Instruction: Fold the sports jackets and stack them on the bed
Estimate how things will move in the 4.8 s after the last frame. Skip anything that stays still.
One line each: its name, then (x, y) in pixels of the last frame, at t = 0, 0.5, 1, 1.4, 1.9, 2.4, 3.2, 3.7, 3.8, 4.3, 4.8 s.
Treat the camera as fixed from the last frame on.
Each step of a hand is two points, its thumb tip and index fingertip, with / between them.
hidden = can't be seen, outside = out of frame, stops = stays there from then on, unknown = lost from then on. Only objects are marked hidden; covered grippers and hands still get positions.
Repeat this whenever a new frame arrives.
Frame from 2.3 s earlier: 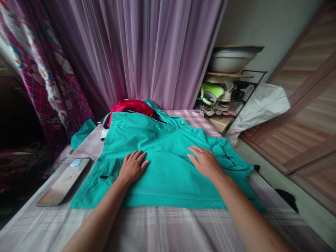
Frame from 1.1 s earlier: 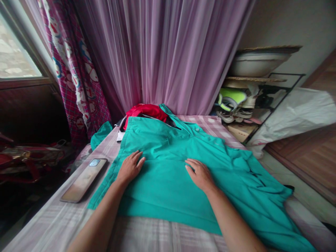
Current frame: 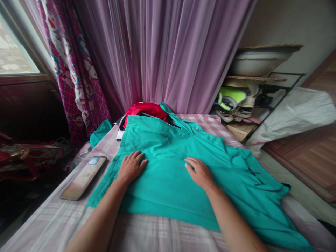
teal sports jacket: (176, 174) (176, 174) (176, 174) (176, 174) (176, 174) (176, 174) (176, 167) (179, 175) (178, 176) (180, 165) (180, 165)
red, navy and white sports jacket: (144, 112) (144, 112) (144, 112) (144, 112) (144, 112) (144, 112) (144, 112) (144, 112) (144, 112) (147, 122) (147, 118)
left hand: (146, 160)/(144, 155) (147, 161)/(145, 155) (147, 161)/(145, 155) (147, 161)/(145, 155) (147, 161)/(145, 155) (145, 160)/(144, 154) (140, 120)/(141, 115) (150, 170)/(152, 169) (156, 176)/(156, 173) (145, 142)/(150, 127) (148, 119)/(149, 113)
right hand: (187, 164)/(183, 160) (187, 164)/(183, 160) (187, 164)/(183, 161) (187, 164)/(183, 161) (187, 164)/(183, 161) (187, 164)/(183, 161) (186, 164)/(182, 161) (189, 160)/(190, 146) (187, 162)/(184, 149) (186, 163)/(187, 149) (186, 165)/(187, 151)

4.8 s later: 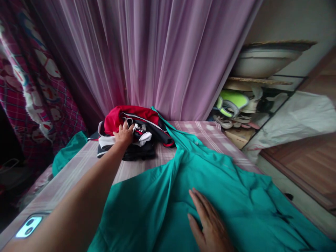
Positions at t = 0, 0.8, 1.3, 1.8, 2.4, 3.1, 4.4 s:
teal sports jacket: (183, 211) (183, 211) (183, 211) (181, 229) (177, 228) (172, 201) (181, 242)
left hand: (134, 133)/(135, 125) (137, 143)/(138, 132) (137, 144)/(138, 132) (153, 236)/(147, 221) (118, 154)/(120, 156) (120, 149)/(122, 146) (89, 199)/(101, 197)
right hand: (191, 213)/(191, 192) (190, 215)/(186, 196) (190, 213)/(184, 199) (189, 209)/(183, 198) (190, 212)/(182, 198) (196, 142)/(195, 141) (256, 218)/(241, 207)

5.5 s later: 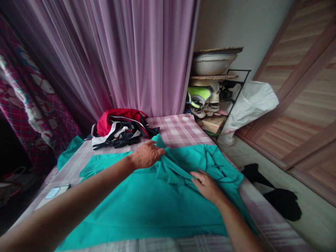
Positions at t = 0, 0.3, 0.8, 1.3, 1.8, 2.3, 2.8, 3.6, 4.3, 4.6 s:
teal sports jacket: (160, 193) (160, 190) (156, 194) (155, 193) (152, 189) (153, 193) stops
left hand: (160, 155)/(160, 156) (139, 193)/(137, 189) (139, 202)/(136, 201) unknown
right hand: (192, 178)/(185, 176) (194, 182)/(185, 180) (205, 187)/(190, 183) (189, 142)/(189, 141) (187, 141)/(192, 145) (152, 160)/(152, 151) (171, 156)/(172, 149) (177, 156)/(179, 150) (177, 155)/(178, 149) (175, 158)/(171, 152)

